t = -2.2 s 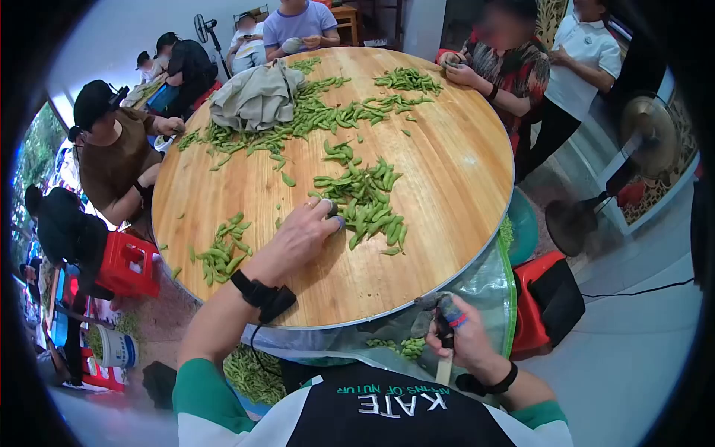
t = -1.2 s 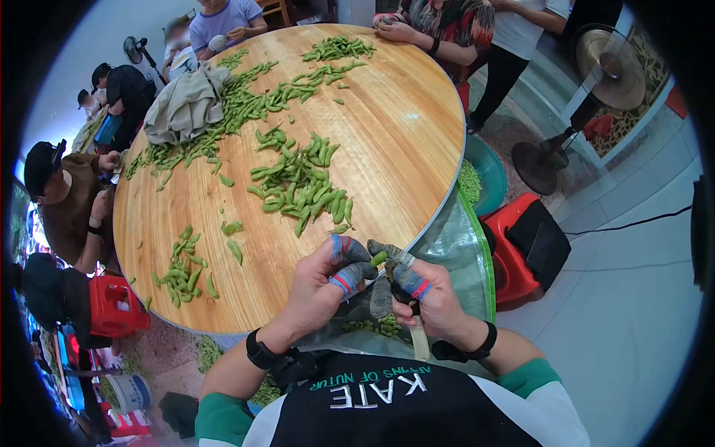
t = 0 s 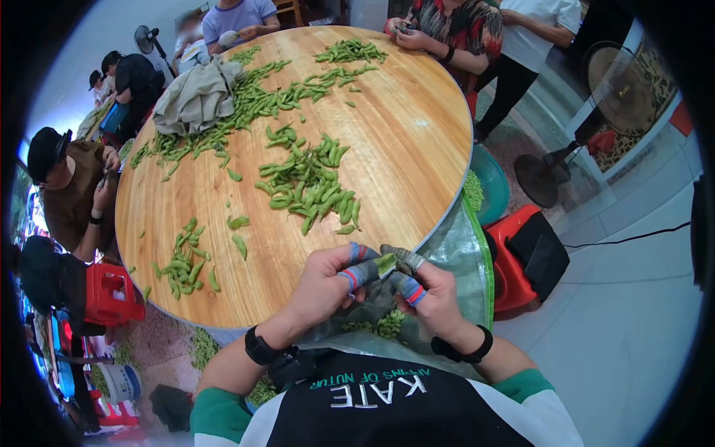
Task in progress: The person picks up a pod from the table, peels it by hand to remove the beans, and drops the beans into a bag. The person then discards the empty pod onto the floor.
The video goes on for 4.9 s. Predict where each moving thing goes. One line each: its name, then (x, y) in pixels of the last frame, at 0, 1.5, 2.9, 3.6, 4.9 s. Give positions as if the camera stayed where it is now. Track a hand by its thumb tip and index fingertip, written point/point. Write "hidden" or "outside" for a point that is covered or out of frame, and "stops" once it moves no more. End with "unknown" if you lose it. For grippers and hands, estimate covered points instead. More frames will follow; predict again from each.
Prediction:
small knife with pale handle: hidden hidden (435, 310) (429, 333) (426, 335)
green soybean pod: (384, 264) (375, 294) hidden hidden hidden
pile of empty pods: (185, 260) (185, 260) (164, 252) (157, 291) (157, 291)
green soybean pod: hidden hidden hidden (287, 223) (387, 273)
left hand: (372, 270)/(378, 269) (355, 305)/(371, 285) (199, 241)/(196, 239) (274, 224)/(283, 218) (367, 271)/(366, 259)
right hand: (398, 280)/(387, 255) (404, 301)/(399, 292) (427, 280)/(403, 271) (415, 284)/(388, 281) (408, 280)/(384, 269)

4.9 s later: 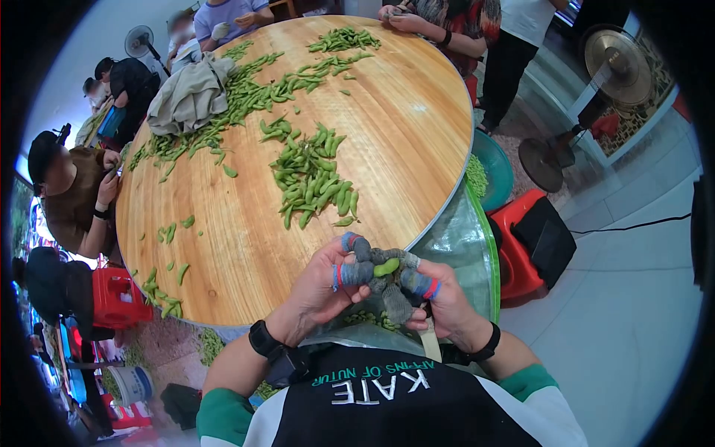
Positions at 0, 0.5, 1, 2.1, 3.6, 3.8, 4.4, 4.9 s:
green soybean pod: (230, 171) (230, 171) (230, 171) (228, 171) (382, 263) (382, 263) (391, 271) (377, 272)
left hand: (365, 266)/(364, 252) (376, 274)/(372, 263) (377, 267)/(376, 268) (215, 182)/(220, 171) (373, 271)/(373, 261) (374, 272)/(375, 257) (382, 283)/(385, 271) (367, 290)/(370, 270)
right hand: (408, 273)/(383, 263) (404, 270)/(384, 260) (393, 274)/(393, 248) (397, 284)/(375, 266) (407, 282)/(381, 251) (404, 284)/(381, 254) (409, 275)/(378, 263) (406, 281)/(379, 269)

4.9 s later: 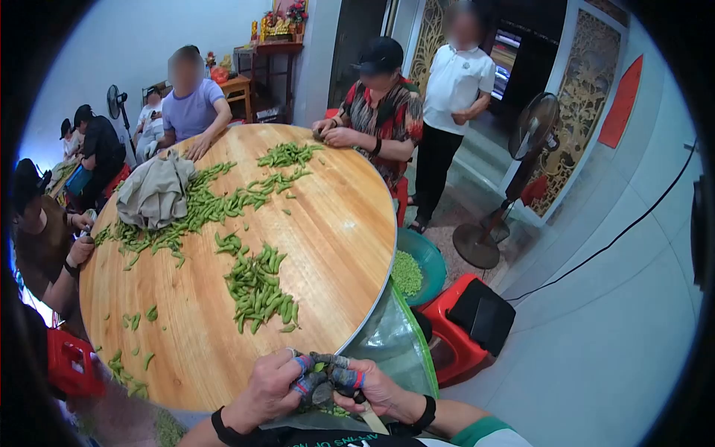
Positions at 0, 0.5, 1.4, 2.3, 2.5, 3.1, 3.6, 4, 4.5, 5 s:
green soybean pod: (318, 367) (313, 368) (324, 380) (318, 377) (319, 382) (182, 357) stops
green soybean pod: hidden hidden hidden hidden hidden (239, 314) (318, 360) (323, 359) (330, 365) (323, 372)
left hand: (310, 380)/(310, 365) (310, 373)/(320, 375) (311, 398)/(321, 382) (325, 380)/(328, 379) (319, 386)/(322, 386) (233, 327)/(240, 319) (309, 369)/(312, 359) (314, 367)/(318, 356) (320, 374)/(317, 363) (319, 380)/(319, 376)
right hand: (340, 371)/(318, 364) (337, 379)/(318, 366) (337, 386)/(331, 370) (334, 391)/(332, 373) (338, 387)/(337, 373) (339, 382)/(324, 380) (340, 367)/(318, 348) (344, 369)/(321, 350) (345, 370)/(327, 365) (341, 378)/(319, 370)

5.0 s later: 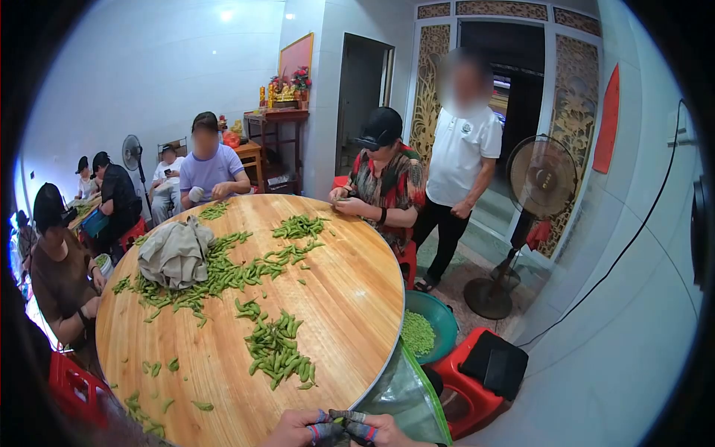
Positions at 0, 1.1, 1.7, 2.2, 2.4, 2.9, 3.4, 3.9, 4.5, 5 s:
green soybean pod: (338, 420) (339, 430) (345, 424) (342, 434) (343, 438) (336, 432) (336, 434) (195, 385) (178, 381) (178, 381)
green soybean pod: hidden hidden hidden hidden hidden hidden hidden hidden (252, 371) (326, 407)
left hand: (334, 427)/(334, 424) (332, 425)/(342, 430) (337, 422)/(344, 429) (334, 440)/(340, 436) (332, 442)/(339, 441) (327, 445)/(331, 432) (328, 444)/(328, 436) (213, 405)/(214, 398) (245, 381)/(249, 374) (321, 417)/(319, 410)
right hand: (355, 424)/(335, 418) (344, 436)/(337, 422) (346, 429)/(342, 419) (350, 434)/(339, 428) (352, 437)/(340, 430) (347, 430)/(340, 430) (341, 433)/(338, 424) (351, 435)/(343, 432) (357, 421)/(336, 422) (349, 420)/(329, 408)

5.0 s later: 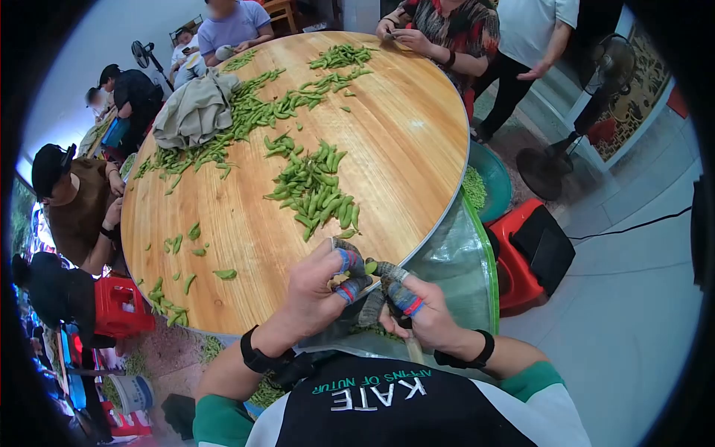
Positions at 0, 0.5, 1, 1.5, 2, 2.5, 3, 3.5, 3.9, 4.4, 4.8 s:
green soybean pod: (370, 267) (376, 270) (386, 283) (378, 276) (386, 277) (379, 280) (367, 271) (386, 295) (385, 298) (247, 242) (216, 282)
left hand: (363, 281)/(361, 271) (366, 286)/(364, 273) (368, 290)/(365, 276) (364, 286)/(363, 274) (366, 292)/(363, 277) (361, 301)/(359, 284) (364, 287)/(365, 286) (358, 310)/(363, 292) (366, 301)/(368, 287) (264, 253)/(258, 245) (298, 220)/(290, 216)
right hand: (398, 288)/(374, 268) (399, 288)/(376, 264) (392, 289)/(366, 273) (393, 290)/(368, 275) (402, 277)/(380, 288) (389, 283)/(377, 288) (401, 286)/(383, 291) (398, 298)/(391, 284) (383, 308)/(382, 289) (390, 311)/(375, 289) (401, 295)/(376, 284)

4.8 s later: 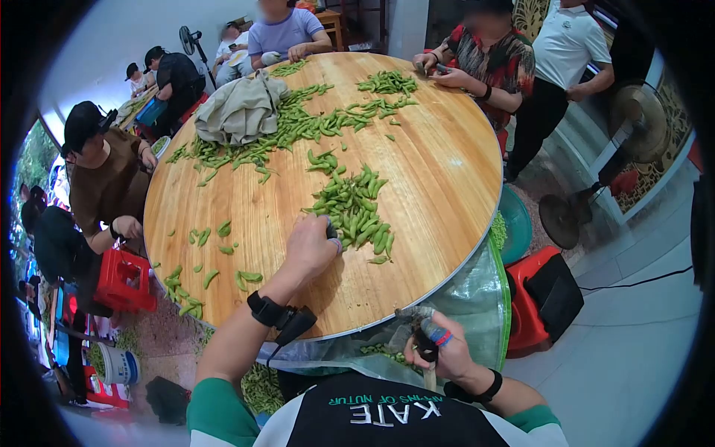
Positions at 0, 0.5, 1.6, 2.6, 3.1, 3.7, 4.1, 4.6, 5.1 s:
small knife with pale handle: (429, 370) (431, 352) (439, 365) hidden hidden hidden (441, 369) (441, 355) (433, 358)
green soybean pod: (335, 237) (401, 280) (410, 297) (416, 327) (409, 321) (318, 258) (298, 276) stops
green soybean pod: hidden hidden (426, 283) (426, 283) (426, 283) (426, 283) (426, 269) (421, 290) (415, 296)
left hand: (334, 238)/(327, 233) (391, 285)/(389, 275) (398, 306)/(402, 291) (414, 331)/(419, 332) (399, 323)/(404, 322) (323, 283)/(340, 268) (416, 288)/(419, 281) (416, 301)/(413, 291) (405, 305)/(407, 292)
right hand: (426, 324)/(403, 311) (426, 300)/(406, 277) (427, 306)/(412, 313) (421, 331)/(421, 311) (411, 334)/(417, 311) (422, 345)/(418, 334) (449, 323)/(430, 321) (441, 308)/(428, 282) (429, 315)/(415, 288)

